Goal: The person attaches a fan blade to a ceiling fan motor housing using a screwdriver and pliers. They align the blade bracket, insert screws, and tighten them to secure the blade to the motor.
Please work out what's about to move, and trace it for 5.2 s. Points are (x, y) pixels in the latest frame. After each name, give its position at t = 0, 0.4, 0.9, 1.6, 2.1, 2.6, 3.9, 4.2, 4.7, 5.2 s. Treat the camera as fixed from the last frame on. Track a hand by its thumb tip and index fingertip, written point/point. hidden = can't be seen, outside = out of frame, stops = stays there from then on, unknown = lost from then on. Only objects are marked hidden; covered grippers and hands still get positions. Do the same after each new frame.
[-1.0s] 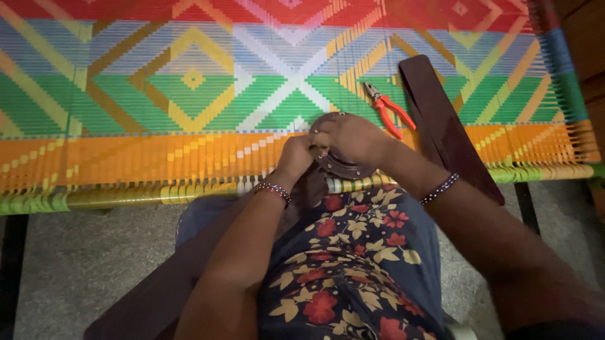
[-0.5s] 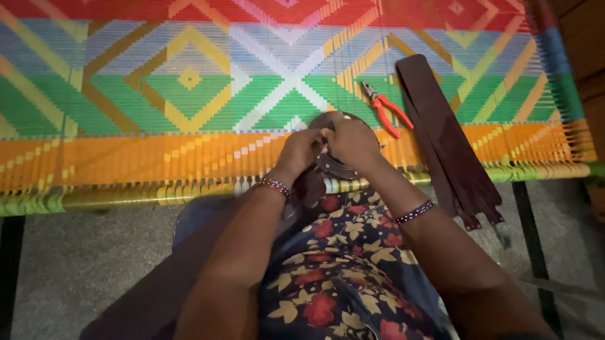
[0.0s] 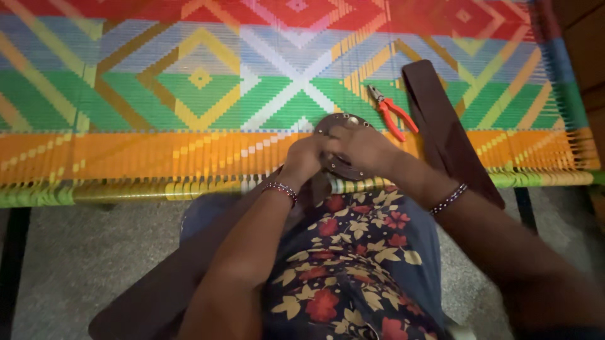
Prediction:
dark brown fan blade: (187, 266) (187, 263) (188, 263) (185, 260) (187, 251) (204, 244) (201, 247) (198, 246) (198, 249) (189, 256)
left hand: (325, 155)/(336, 143) (338, 156)/(342, 144) (335, 158)/(341, 149) (332, 157)/(338, 151) (297, 156)/(300, 155) (303, 154)/(307, 152) (305, 154)/(311, 154) stops
right hand: (334, 157)/(323, 149) (350, 143)/(351, 131) (356, 146)/(351, 134) (365, 122)/(356, 128) (344, 116)/(340, 115) (358, 137)/(351, 140) (367, 105)/(358, 120) (368, 145)/(358, 153) (367, 117)/(358, 132) (368, 129)/(359, 138)

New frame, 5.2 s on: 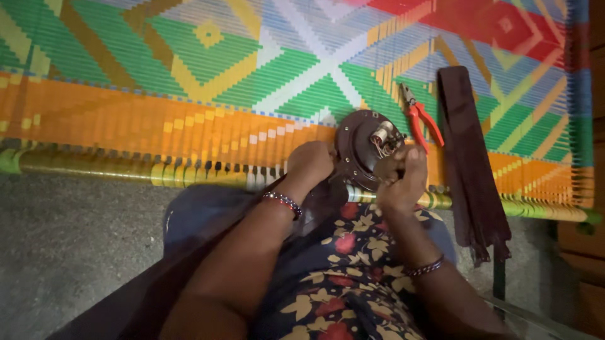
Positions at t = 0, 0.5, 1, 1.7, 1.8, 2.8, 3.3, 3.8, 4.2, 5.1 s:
orange-handled pliers: (419, 113) (419, 113) (419, 113) (419, 113) (423, 107) (379, 218) (370, 206) (361, 205) (354, 203) (365, 205)
black-handled screwdriver: (388, 176) (367, 150) (400, 165) hidden hidden (442, 168) stops
dark brown fan blade: (184, 264) (190, 260) (214, 239) (310, 213) (310, 211) (218, 263) (218, 263) (218, 263) (218, 263) (198, 281)
left hand: (331, 156)/(334, 155) (328, 155)/(333, 155) (337, 161)/(334, 158) (333, 151)/(333, 154) (332, 151)/(332, 154) (353, 209)/(350, 208) (360, 225)/(357, 214) (355, 223)/(356, 205) (345, 221)/(348, 213) (343, 214)/(335, 160)
right hand: (418, 150)/(403, 156) (370, 125)/(361, 150) (388, 155)/(401, 148) (421, 145)/(432, 134) (423, 135)/(426, 131) (408, 216)/(405, 238) (397, 211)/(386, 231) (383, 213)/(366, 209) (372, 217)/(362, 207) (356, 238)/(381, 195)

